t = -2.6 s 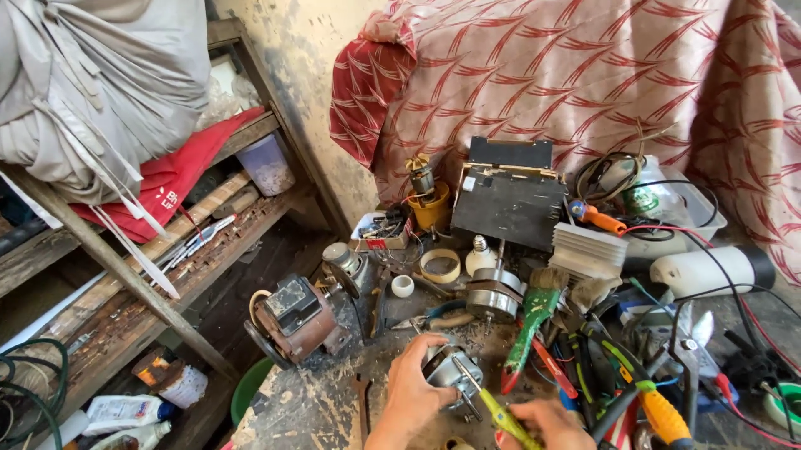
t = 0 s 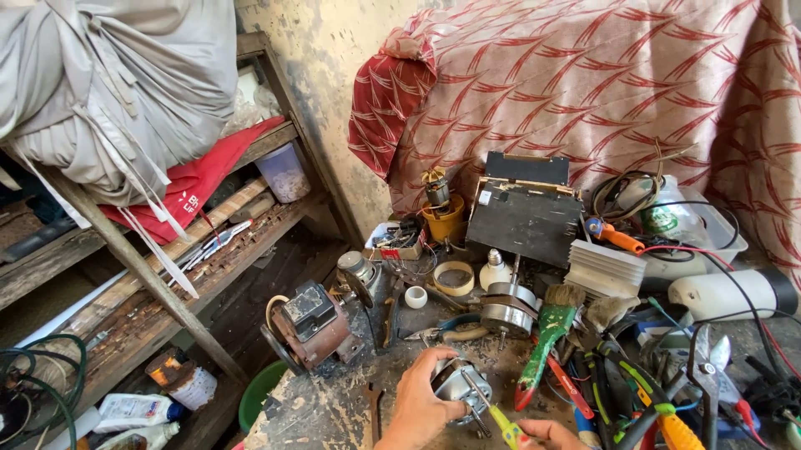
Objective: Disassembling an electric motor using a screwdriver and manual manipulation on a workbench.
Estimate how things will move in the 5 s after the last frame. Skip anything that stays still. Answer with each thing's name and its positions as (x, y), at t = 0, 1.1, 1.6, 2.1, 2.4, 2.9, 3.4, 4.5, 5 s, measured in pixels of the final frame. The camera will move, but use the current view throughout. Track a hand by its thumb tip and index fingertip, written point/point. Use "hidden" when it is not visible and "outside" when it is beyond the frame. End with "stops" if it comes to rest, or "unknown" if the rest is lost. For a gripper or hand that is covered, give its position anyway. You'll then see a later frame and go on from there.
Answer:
silver electric motor: (461, 387) (426, 311) (446, 311) (450, 311) (454, 313) (458, 311) (446, 286) stops
silver motor with brown band: (509, 309) (509, 309) (509, 309) (509, 309) (509, 309) (495, 310) (483, 288) (500, 304) (500, 304)
yellow-green screwdriver: hidden hidden hidden (521, 382) (507, 349) (508, 369) (510, 389) stops
small component with wires: hidden (437, 366) (437, 366) (437, 366) (437, 366) (437, 366) (437, 366) hidden (399, 210)
left hand: (465, 409)/(458, 357) (427, 336)/(413, 300) (444, 335)/(417, 283) (416, 342)/(403, 304) (438, 334)/(436, 279) (444, 322)/(443, 283) (426, 301)/(438, 270) (444, 297)/(451, 277) unknown

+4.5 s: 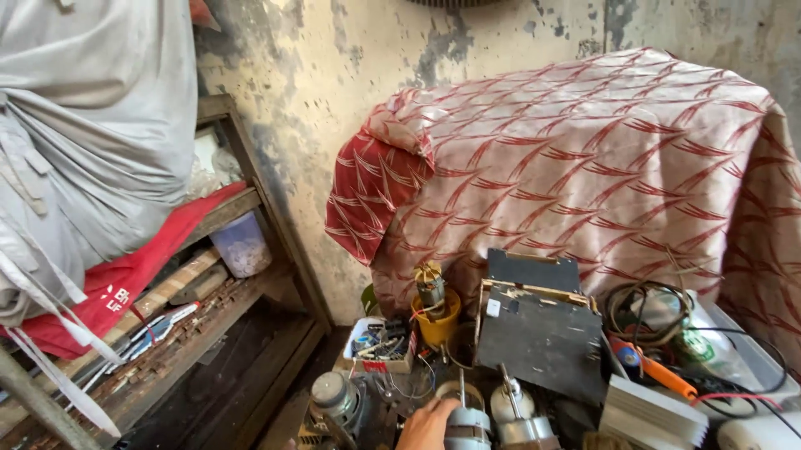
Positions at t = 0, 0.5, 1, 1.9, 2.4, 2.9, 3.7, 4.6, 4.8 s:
silver electric motor: (466, 432) (469, 428) (473, 423) outside stops
small component with wires: hidden (399, 319) (393, 334) hidden hidden hidden hidden hidden hidden

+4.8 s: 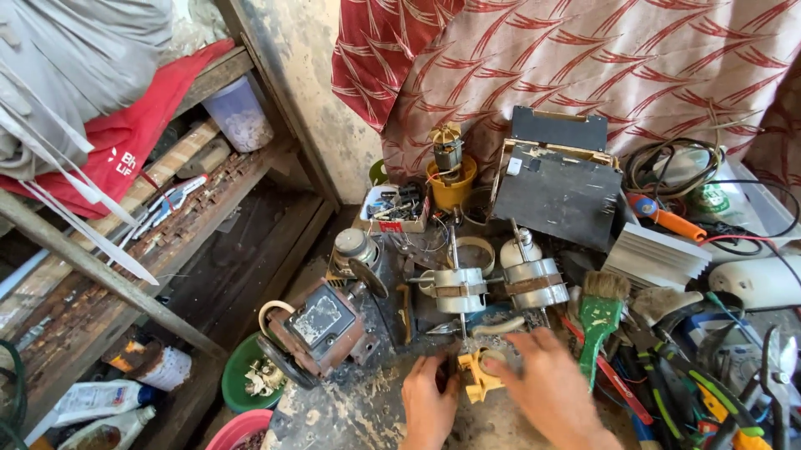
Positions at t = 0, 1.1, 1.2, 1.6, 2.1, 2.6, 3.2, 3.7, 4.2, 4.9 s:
green paintbrush: (599, 319) (599, 319) (596, 322) (631, 317) (734, 321) (738, 332) stops
long red saw blade: (616, 379) (616, 379) (616, 379) (616, 379) (616, 379) (568, 337) (753, 356) (724, 365) stops
right hand: (484, 361)/(506, 335) (614, 353)/(610, 338) (555, 385)/(562, 370) (648, 374)/(631, 364) (758, 402)/(743, 377) (601, 385)/(571, 371) (758, 380)/(744, 352) outside/(568, 444) (547, 399)/(554, 414) (526, 370)/(508, 356)

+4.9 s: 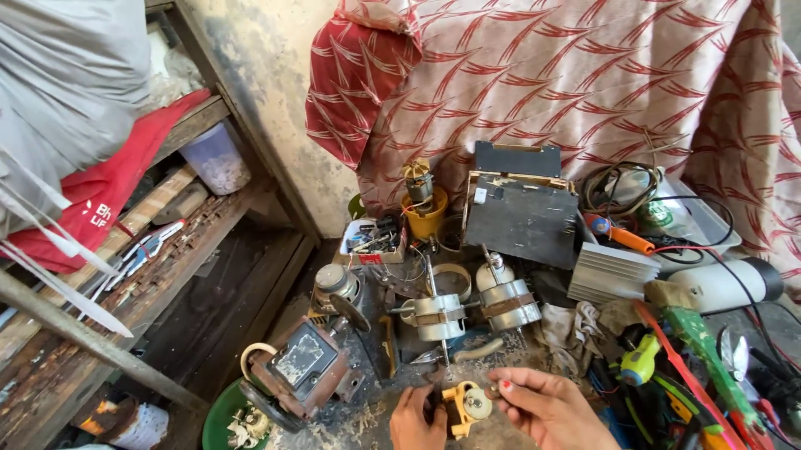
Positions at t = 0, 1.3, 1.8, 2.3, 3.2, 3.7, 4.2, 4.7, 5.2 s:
yellow plastic gear housing: (467, 406) (467, 406) (467, 406) (467, 406) (488, 401) (497, 392) stops
rusty wrench: (432, 405) hidden hidden hidden (448, 431) (448, 431) outside outside (547, 418)
right hand: (506, 387)/(489, 376) (421, 244)/(422, 246) (372, 236)/(368, 230) (426, 354)/(419, 338) (484, 444)/(479, 406) outside/(478, 437) outside outside (559, 447)/(567, 444)

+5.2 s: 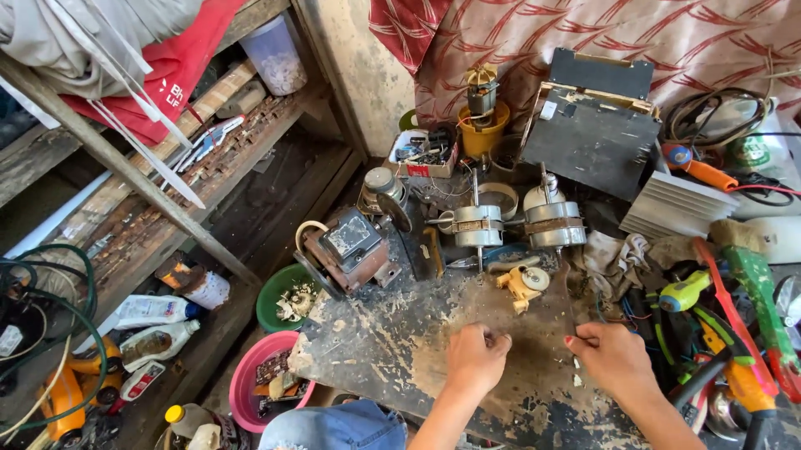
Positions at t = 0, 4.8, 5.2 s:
yellow plastic gear housing: (523, 285) (523, 285) (499, 278)
right hand: (570, 340)/(578, 341) (526, 303)/(525, 271) (504, 297)/(489, 266)

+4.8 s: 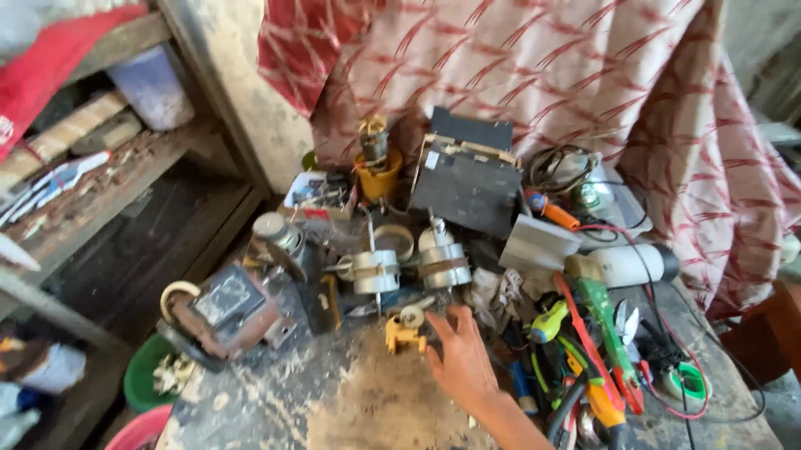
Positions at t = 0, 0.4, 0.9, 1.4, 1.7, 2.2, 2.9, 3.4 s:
silver electric motor: (376, 271) (376, 271) (376, 271) (376, 271) (376, 271) (378, 276) (388, 278) (386, 303)
silver motor with brown band: (443, 266) (443, 266) (443, 266) (443, 266) (443, 266) (443, 266) (441, 267) (446, 234)
yellow plastic gear housing: (405, 331) (401, 333) (476, 254) (493, 258) (493, 258) (493, 258) (493, 258) hidden
worn long-nose pliers: (403, 305) (403, 305) (403, 305) (405, 288) (453, 293) (548, 301) (571, 302) hidden
right hand: (430, 347)/(427, 314) (410, 343)/(393, 312) (483, 259)/(483, 232) (424, 320)/(405, 296) (421, 327)/(408, 308) (531, 318)/(571, 311) (458, 284)/(428, 239) (441, 254)/(460, 210)

